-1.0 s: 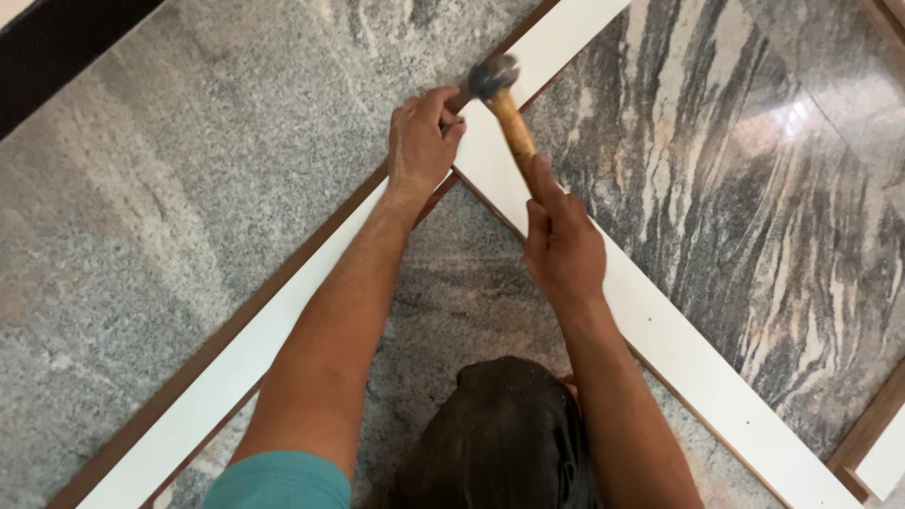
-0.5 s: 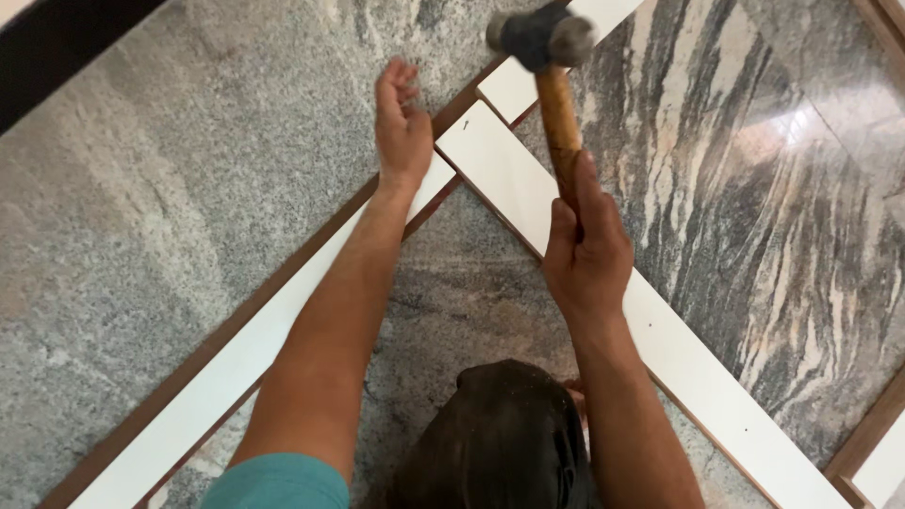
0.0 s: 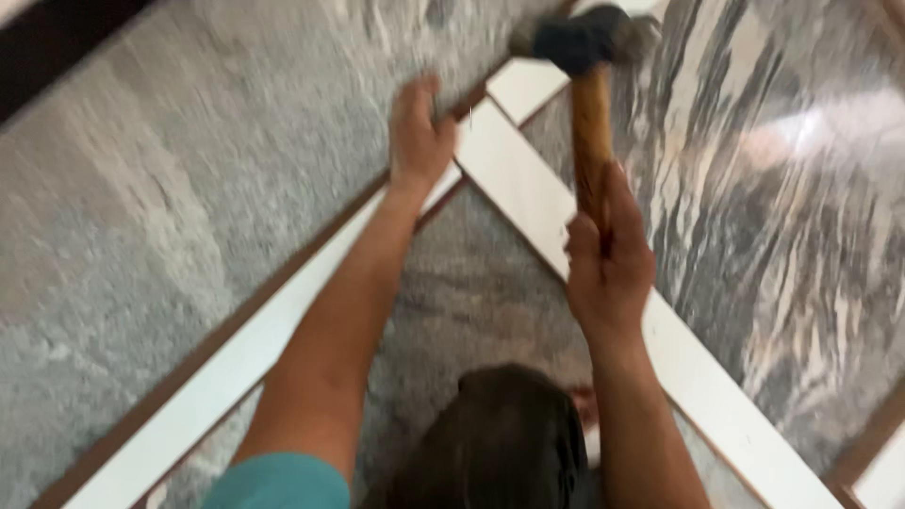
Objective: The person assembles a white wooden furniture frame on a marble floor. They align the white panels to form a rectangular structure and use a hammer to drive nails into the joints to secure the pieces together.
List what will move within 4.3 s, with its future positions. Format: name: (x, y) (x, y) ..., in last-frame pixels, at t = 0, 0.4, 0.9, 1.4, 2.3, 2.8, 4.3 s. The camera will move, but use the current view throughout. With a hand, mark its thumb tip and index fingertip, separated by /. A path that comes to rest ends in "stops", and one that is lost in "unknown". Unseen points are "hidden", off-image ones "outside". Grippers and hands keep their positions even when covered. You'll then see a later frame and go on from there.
wooden-handled ball-peen hammer: (591, 127) (542, 160) (518, 146) (552, 106) (610, 200) (662, 374) (631, 387)
long white plank with nails: (662, 331) (662, 331) (662, 331) (662, 331) (662, 331) (660, 356) (705, 343)
left hand: (443, 113)/(435, 74) (469, 137)/(464, 134) (466, 138)/(461, 137) (419, 123)/(402, 82) (490, 167)/(473, 106) (509, 244)/(543, 197) (475, 223)/(511, 125)
right hand: (582, 223)/(613, 177) (551, 225)/(567, 181) (537, 213)/(543, 164) (557, 190)/(573, 142) (606, 273)/(630, 232) (648, 432)/(675, 404) (621, 441)/(648, 412)

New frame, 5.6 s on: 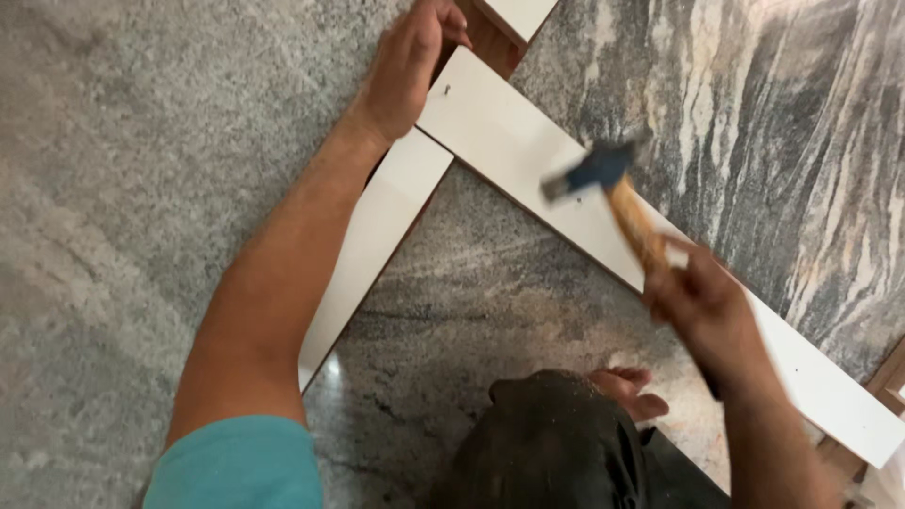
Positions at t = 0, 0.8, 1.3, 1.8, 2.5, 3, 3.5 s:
wooden-handled ball-peen hammer: (636, 229) (632, 133) (621, 131) (596, 152) (636, 127) (816, 169) (766, 192)
left hand: (426, 37)/(461, 19) (436, 68)/(446, 62) (413, 63)/(439, 56) (412, 60)/(456, 57) (438, 50)/(466, 53) (436, 48)/(470, 46) (429, 29)/(472, 27)
right hand: (652, 287)/(659, 256) (651, 167)/(649, 132) (622, 215)/(654, 150) (588, 214)/(593, 164) (628, 219)/(669, 168) (687, 239)/(758, 196) (621, 211)/(682, 167)

